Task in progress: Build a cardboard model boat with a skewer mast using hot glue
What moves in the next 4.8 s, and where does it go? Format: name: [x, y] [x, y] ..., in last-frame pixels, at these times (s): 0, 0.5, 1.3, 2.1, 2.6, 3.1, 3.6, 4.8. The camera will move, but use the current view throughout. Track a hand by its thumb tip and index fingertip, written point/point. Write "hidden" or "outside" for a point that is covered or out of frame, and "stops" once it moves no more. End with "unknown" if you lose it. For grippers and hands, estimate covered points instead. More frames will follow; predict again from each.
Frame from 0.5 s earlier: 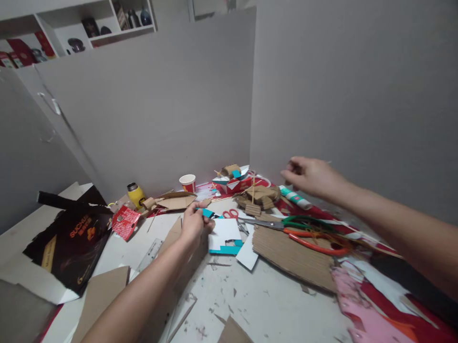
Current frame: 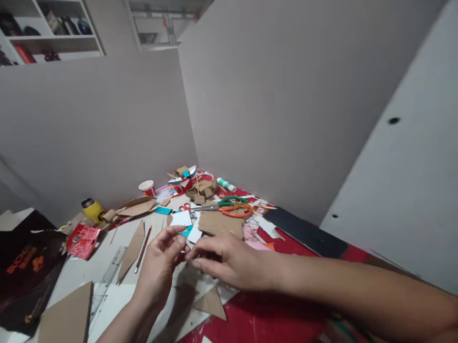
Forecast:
pointed cardboard scrap: hidden hidden [183, 311] [183, 311] [183, 311] [183, 311] [170, 315] hidden
left hand: [190, 236]/[185, 229] outside/[241, 337] [298, 342]/[274, 339] [229, 282]/[228, 303] [186, 252]/[183, 259] [184, 256]/[181, 255] [132, 236]/[135, 231] [112, 314]/[113, 296]
right hand: [195, 264]/[192, 267] outside/[234, 330] outside/[265, 328] [241, 340]/[215, 255] [187, 272]/[174, 248] [216, 331]/[201, 286] outside/[169, 292] unknown

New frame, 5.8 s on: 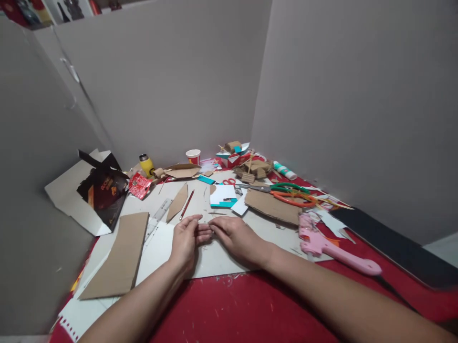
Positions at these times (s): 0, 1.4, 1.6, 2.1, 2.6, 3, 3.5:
left hand: [200, 220]/[202, 217] [214, 226]/[215, 227] [213, 225]/[215, 222] [210, 226]/[214, 221] [208, 224]/[210, 223] [203, 217]/[205, 223] [198, 212]/[196, 219]
right hand: [211, 227]/[210, 234] [216, 214]/[211, 217] [219, 211]/[211, 212] [219, 214]/[211, 208] [215, 224]/[208, 206] [207, 244]/[199, 214] [209, 278]/[193, 248]

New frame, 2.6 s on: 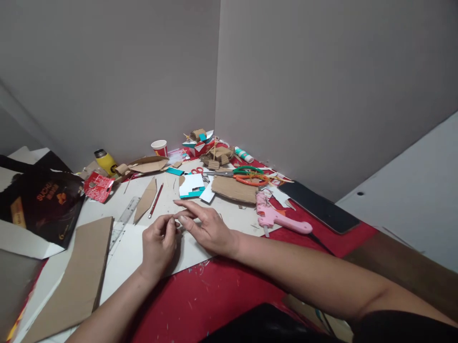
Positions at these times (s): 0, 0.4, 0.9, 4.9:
left hand: [175, 221]/[178, 219] [169, 215]/[172, 220] [163, 210]/[163, 218] [233, 161]/[224, 166]
right hand: [181, 221]/[173, 203] [173, 244]/[162, 213] [174, 282]/[153, 255] unknown

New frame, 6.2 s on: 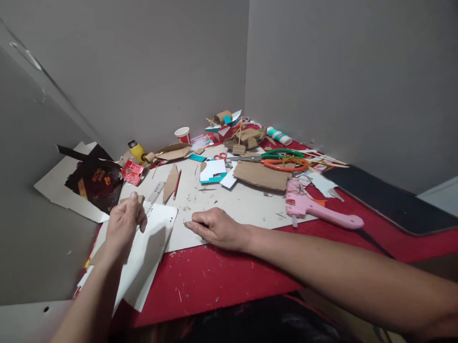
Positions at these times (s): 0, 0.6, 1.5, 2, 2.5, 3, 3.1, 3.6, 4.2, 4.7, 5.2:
red and black pencil: [177, 185] [177, 185] [177, 185] [177, 185] [177, 185] [177, 185] [177, 185] [178, 179] [212, 175] [260, 139] [299, 144]
leaf-shaped cardboard hull piece: [170, 184] [167, 185] [173, 159] [175, 149] stops
left hand: [141, 194]/[135, 218] [166, 202]/[160, 193] unknown
right hand: [188, 226]/[205, 233] [186, 233]/[202, 239] [189, 234]/[200, 237] [191, 232]/[203, 234] [191, 232]/[204, 234] [191, 230]/[203, 231] [191, 230]/[201, 232] [190, 232]/[200, 234] [199, 187]/[201, 197] [233, 152]/[224, 167] [248, 165]/[240, 182]

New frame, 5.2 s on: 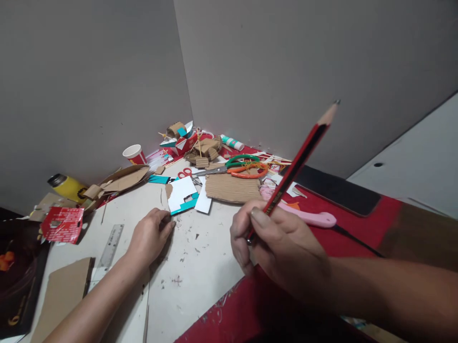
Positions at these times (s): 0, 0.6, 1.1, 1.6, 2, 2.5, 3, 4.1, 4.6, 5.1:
red and black pencil: [295, 168] [355, 177] [361, 183] outside hidden hidden hidden hidden hidden [396, 241]
thin cardboard sliver: hidden [166, 217] [174, 220] [204, 230] [174, 289] hidden hidden hidden hidden hidden
left hand: [172, 223]/[172, 223] [163, 221]/[161, 227] [171, 225]/[172, 231] [195, 234]/[199, 239] [167, 317]/[165, 333] unknown
right hand: [244, 209]/[237, 236] [274, 226]/[255, 248] [282, 221]/[262, 238] [379, 188]/[325, 208] [386, 202]/[327, 220] [436, 215]/[363, 238] [381, 197]/[325, 220] [341, 253]/[303, 269] [303, 257]/[274, 268] [285, 282]/[268, 297]

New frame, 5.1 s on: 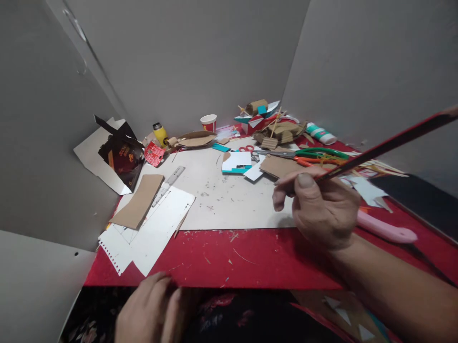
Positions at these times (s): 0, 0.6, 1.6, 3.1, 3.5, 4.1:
red and black pencil: [383, 149] [316, 170] [312, 166] hidden [297, 167] [306, 155]
large cardboard sheet with a curved edge: [140, 201] [140, 201] [138, 197] [144, 181] [245, 177] [254, 178]
left hand: [172, 298]/[172, 282] [207, 285]/[204, 244] [126, 225]/[135, 218] [133, 188]/[137, 193] [221, 192]/[223, 197] [165, 188]/[160, 188]
right hand: [295, 176]/[279, 185] [277, 179]/[266, 187] [267, 183]/[257, 191] unknown

